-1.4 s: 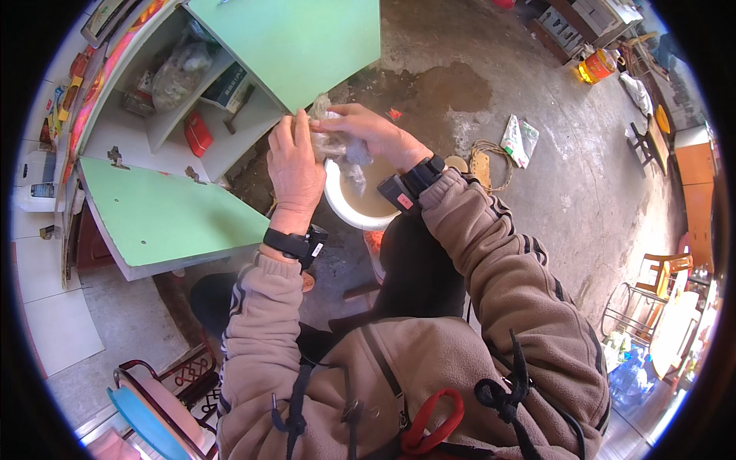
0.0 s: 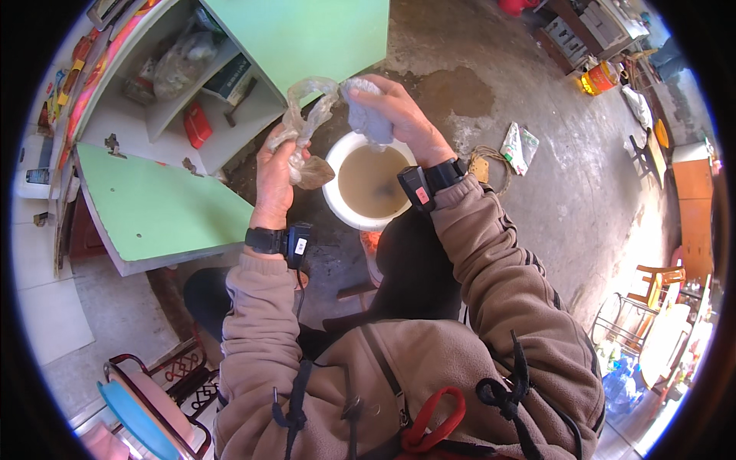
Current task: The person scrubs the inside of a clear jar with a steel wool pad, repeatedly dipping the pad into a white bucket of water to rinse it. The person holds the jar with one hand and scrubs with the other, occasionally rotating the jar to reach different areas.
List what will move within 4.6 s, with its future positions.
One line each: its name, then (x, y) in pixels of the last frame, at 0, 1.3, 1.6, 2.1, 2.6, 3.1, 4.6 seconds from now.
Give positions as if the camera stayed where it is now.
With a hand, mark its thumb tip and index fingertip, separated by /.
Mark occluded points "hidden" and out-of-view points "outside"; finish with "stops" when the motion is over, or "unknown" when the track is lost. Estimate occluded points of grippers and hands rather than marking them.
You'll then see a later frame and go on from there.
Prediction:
knotted clear plastic bag with brown contents: (306, 144) (328, 152) (314, 149) (289, 138) (300, 132) (293, 133) (296, 139)
light grey cleaning rag: (367, 113) (347, 113) (347, 110) (346, 130) (335, 127) (329, 126) (342, 119)
left hand: (294, 138)/(298, 121) (330, 147)/(339, 129) (307, 136)/(315, 127) (277, 122)/(296, 115) (313, 130)/(309, 114) (295, 125)/(293, 118) (279, 135)/(292, 128)
right hand: (353, 90)/(345, 90) (324, 104)/(329, 91) (330, 100)/(332, 97) (320, 115)/(318, 106) (318, 126)/(318, 109) (316, 132)/(315, 114) (339, 86)/(328, 91)

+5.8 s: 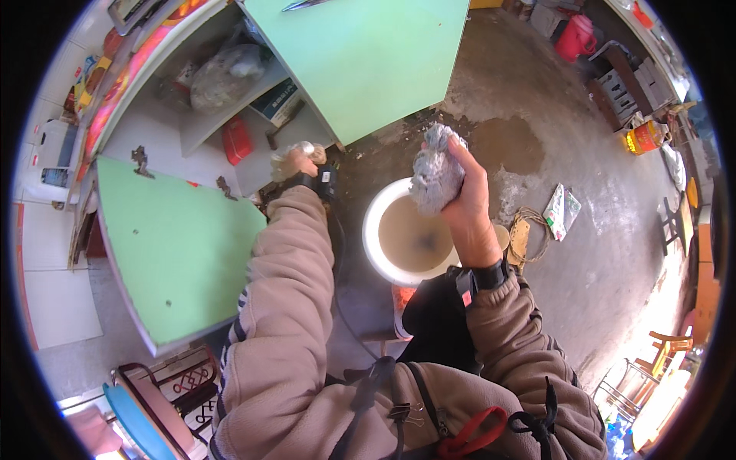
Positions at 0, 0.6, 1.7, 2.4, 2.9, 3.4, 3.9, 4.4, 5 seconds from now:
knotted clear plastic bag with brown contents: (298, 155) (289, 119) hidden hidden hidden (291, 114) stops
light grey cleaning rag: (436, 171) (414, 168) (370, 211) (349, 271) (333, 275) (330, 290) (343, 304) (332, 307) (332, 304)
small blue plastic bowl: hidden hidden (541, 333) (506, 284) (506, 283) (522, 275) (394, 170) (298, 150) (300, 136)
left hand: (306, 135)/(301, 134) (294, 118)/(291, 118) (354, 205)/(364, 184) (331, 264)/(337, 251) (312, 271)/(319, 258) (321, 285)/(329, 271) (346, 302)/(357, 294) (333, 308)/(338, 299) (335, 311)/(340, 295)
right hand: (452, 139)/(434, 132) (431, 139)/(413, 133) (581, 254)/(574, 233) (510, 288)/(512, 290) (512, 298)/(508, 297) (532, 285)/(526, 284) (418, 171)/(414, 173) (307, 149)/(306, 159) (310, 148)/(314, 153)

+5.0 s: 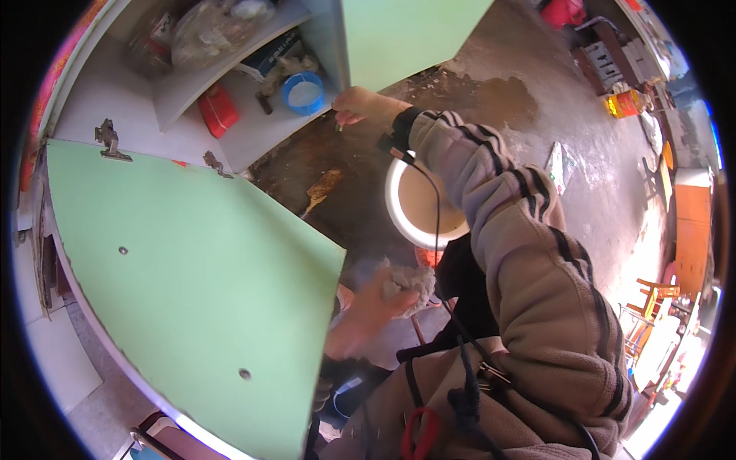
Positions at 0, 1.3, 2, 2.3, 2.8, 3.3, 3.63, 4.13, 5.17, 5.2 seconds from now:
light grey cleaning rag: (406, 286) (481, 263) (485, 272) (484, 277) (487, 278) (470, 261) (504, 261) (502, 270) (472, 199) (475, 197)
clear plastic jar: hidden (515, 199) (534, 201) (528, 196) (503, 184) (472, 174) (480, 175) (454, 176) (391, 176) (395, 177)
left hand: (416, 295)/(409, 274) (428, 268)/(422, 254) (430, 272)/(422, 255) (429, 273)/(420, 258) (428, 275)/(422, 259) (419, 265)/(407, 249) (439, 250)/(429, 231) (424, 206)/(451, 214) (405, 188)/(406, 184) (411, 188)/(409, 184)
right hand: (331, 105)/(335, 111) (519, 216)/(541, 186) (558, 214)/(554, 196) (558, 215)/(550, 192) (534, 213)/(539, 173) (491, 196)/(505, 152) (506, 203)/(518, 150) (497, 220)/(498, 147) (448, 228)/(427, 191) (447, 230)/(424, 197)

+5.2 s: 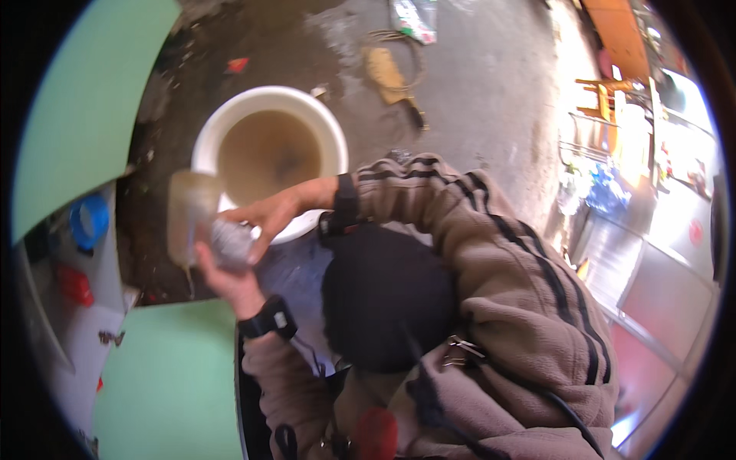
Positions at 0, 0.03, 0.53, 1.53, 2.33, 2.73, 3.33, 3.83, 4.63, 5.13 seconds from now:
light grey cleaning rag: (231, 243) (235, 236) (258, 165) (247, 159) (270, 127) (275, 136) stops
clear plastic jar: (192, 217) (196, 214) (190, 222) (216, 208) (195, 221) (200, 221) (223, 213) (227, 211) (177, 196) (90, 326)
dark steel wool pad: (286, 162) (286, 162) (286, 162) (286, 162) (286, 162) (272, 162) (244, 177) (236, 184) (169, 147) hidden
left hand: (193, 250)/(199, 227) (196, 246)/(201, 224) (169, 260)/(170, 222) (201, 230)/(197, 207) (173, 252)/(182, 221) (180, 251)/(192, 219) (201, 237)/(211, 214) (206, 231)/(216, 209) (154, 233)/(161, 203) (88, 401)/(75, 313)
right hand: (254, 265)/(213, 227) (255, 269)/(216, 238) (265, 183)/(240, 160) (233, 182)/(224, 161) (269, 140)/(257, 129) (290, 175)/(281, 172) (249, 185)/(236, 169) (241, 190)/(229, 180) (172, 171)/(160, 153) unknown

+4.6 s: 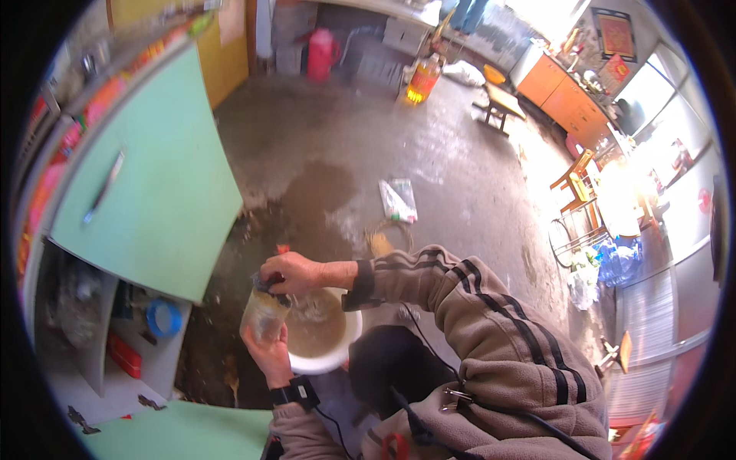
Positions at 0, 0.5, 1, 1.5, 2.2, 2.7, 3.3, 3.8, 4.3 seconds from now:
clear plastic jar: (265, 313) (240, 315) (254, 396) (242, 400) (249, 351) (247, 361) (249, 368) (256, 362) (257, 361)
dark steel wool pad: (267, 284) (231, 272) (235, 355) (222, 365) (242, 337) (249, 358) (249, 369) (248, 351) (249, 352)
left hand: (248, 327)/(252, 315) (207, 344)/(222, 315) (218, 423)/(235, 389) (222, 428)/(227, 393) (223, 374)/(230, 350) (219, 373)/(231, 349) (222, 376)/(235, 352) stops
right hand: (272, 293)/(267, 283) (239, 280)/(233, 258) (240, 352)/(243, 338) (229, 363)/(229, 348) (246, 332)/(239, 319) (249, 346)/(241, 336) stops

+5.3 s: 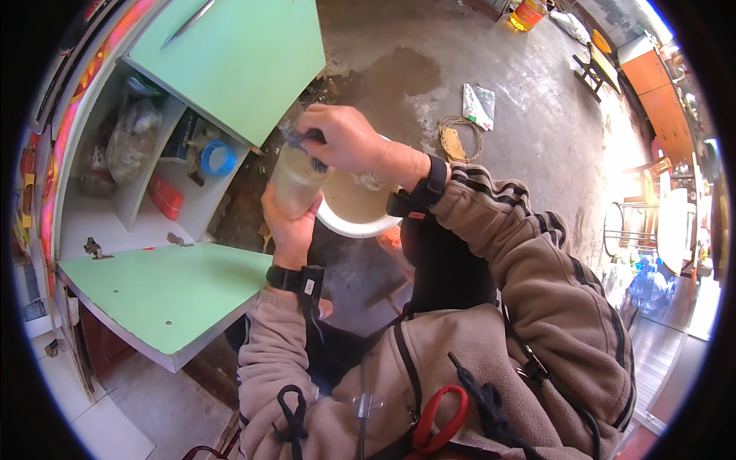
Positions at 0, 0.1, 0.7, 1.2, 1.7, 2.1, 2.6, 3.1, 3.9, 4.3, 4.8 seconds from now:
dark steel wool pad: (304, 140) (306, 137) (299, 170) (306, 161) (315, 144) (317, 145) (311, 143) (306, 155) (313, 161) (311, 161) (319, 144)
right hand: (308, 146)/(305, 136) (308, 143)/(305, 133) (307, 163)/(301, 155) (310, 160)/(306, 152) (315, 150)/(312, 143) (317, 153)/(314, 144) (311, 149)/(310, 141) (311, 152)/(309, 143) (315, 162)/(312, 153) (315, 161)/(313, 152) (321, 148)/(320, 140)

